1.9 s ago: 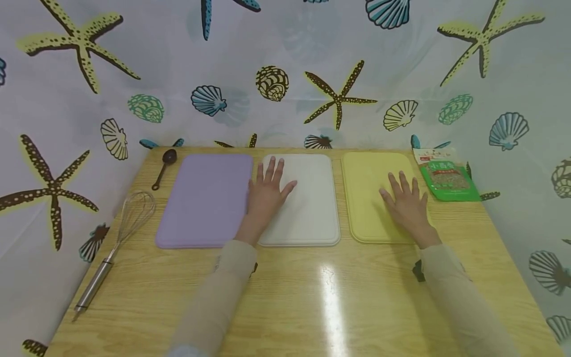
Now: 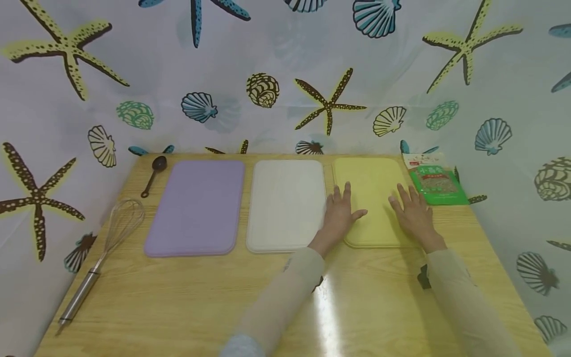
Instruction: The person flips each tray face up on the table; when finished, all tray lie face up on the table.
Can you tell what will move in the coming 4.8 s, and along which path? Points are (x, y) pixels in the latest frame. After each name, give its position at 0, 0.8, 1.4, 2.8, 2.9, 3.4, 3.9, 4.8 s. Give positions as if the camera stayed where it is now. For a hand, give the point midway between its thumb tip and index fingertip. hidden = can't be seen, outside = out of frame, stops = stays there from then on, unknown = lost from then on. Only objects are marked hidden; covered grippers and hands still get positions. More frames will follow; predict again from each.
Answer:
yellow tray: (375, 200) (375, 200) (375, 201) (379, 200) (380, 199) (380, 197) (382, 194) (384, 188)
left hand: (334, 194) (334, 195) (332, 202) (331, 202) (331, 201) (331, 204) (334, 212) (343, 222)
right hand: (369, 190) (374, 190) (371, 191) (388, 190) (388, 188) (388, 182) (388, 174) (385, 164)

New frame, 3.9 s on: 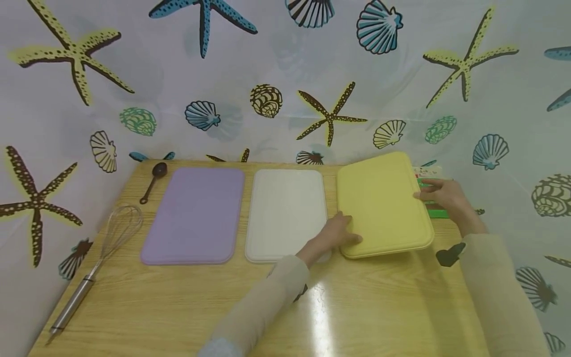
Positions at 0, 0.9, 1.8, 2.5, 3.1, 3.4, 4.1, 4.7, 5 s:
yellow tray: (383, 204) (385, 199) (380, 190) (370, 187) (363, 187) (359, 187) (359, 190) (360, 196) (360, 198)
left hand: (334, 222) (343, 231) (355, 222) (362, 203) (354, 195) (351, 196) (349, 201) (342, 205) (334, 205)
right hand: (388, 184) (386, 175) (372, 165) (356, 163) (345, 162) (340, 163) (334, 166) (344, 176) (359, 202)

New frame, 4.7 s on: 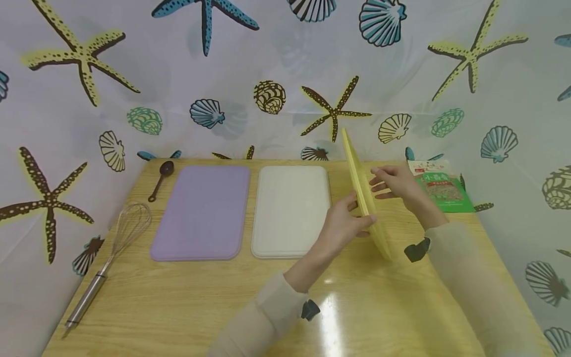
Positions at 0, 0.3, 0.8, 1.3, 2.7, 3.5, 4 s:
yellow tray: (364, 191) (364, 194) (364, 196) (364, 196) (374, 202) (384, 206) (383, 207)
left hand: (346, 200) (339, 200) (331, 200) (318, 198) (313, 211) (323, 223) (323, 224)
right hand: (348, 172) (364, 198) (362, 207) (367, 204) (384, 198) (392, 197) (391, 197)

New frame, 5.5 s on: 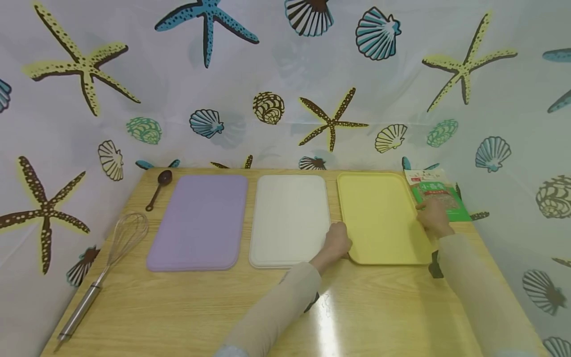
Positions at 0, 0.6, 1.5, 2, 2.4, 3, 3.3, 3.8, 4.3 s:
white tray: (292, 219) (292, 219) (292, 219) (292, 219) (292, 219) (294, 219) (296, 217) (301, 213) (301, 208)
left hand: (323, 233) (293, 207) (259, 215) (256, 220) (257, 221) (257, 222) (263, 232) (264, 246) (267, 247)
right hand: (390, 208) (365, 198) (315, 208) (306, 209) (304, 208) (311, 203) (312, 198) (310, 190) (305, 180)

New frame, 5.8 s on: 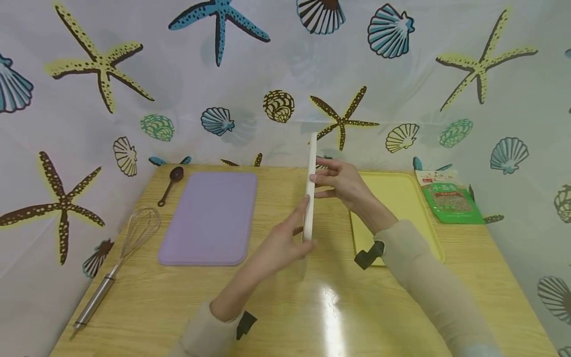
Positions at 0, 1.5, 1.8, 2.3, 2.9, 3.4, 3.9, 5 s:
white tray: (310, 195) (292, 206) (293, 208) (296, 212) (301, 219) stops
left hand: (295, 214) (254, 204) (250, 207) (246, 214) stops
right hand: (296, 169) (303, 216) (304, 221) (315, 217) (320, 219) (321, 215) stops

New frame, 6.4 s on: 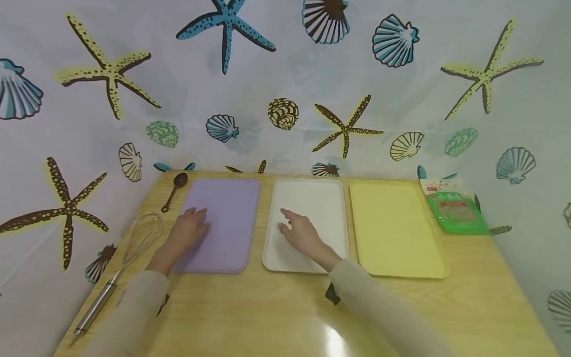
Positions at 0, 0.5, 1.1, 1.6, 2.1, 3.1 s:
purple tray: (212, 224) (212, 224) (212, 224) (214, 224) (216, 221) (225, 219)
left hand: (201, 213) (193, 216) (190, 219) (191, 217) (191, 214) (198, 243)
right hand: (266, 213) (234, 214) (234, 219) (237, 218) (244, 208) (246, 204)

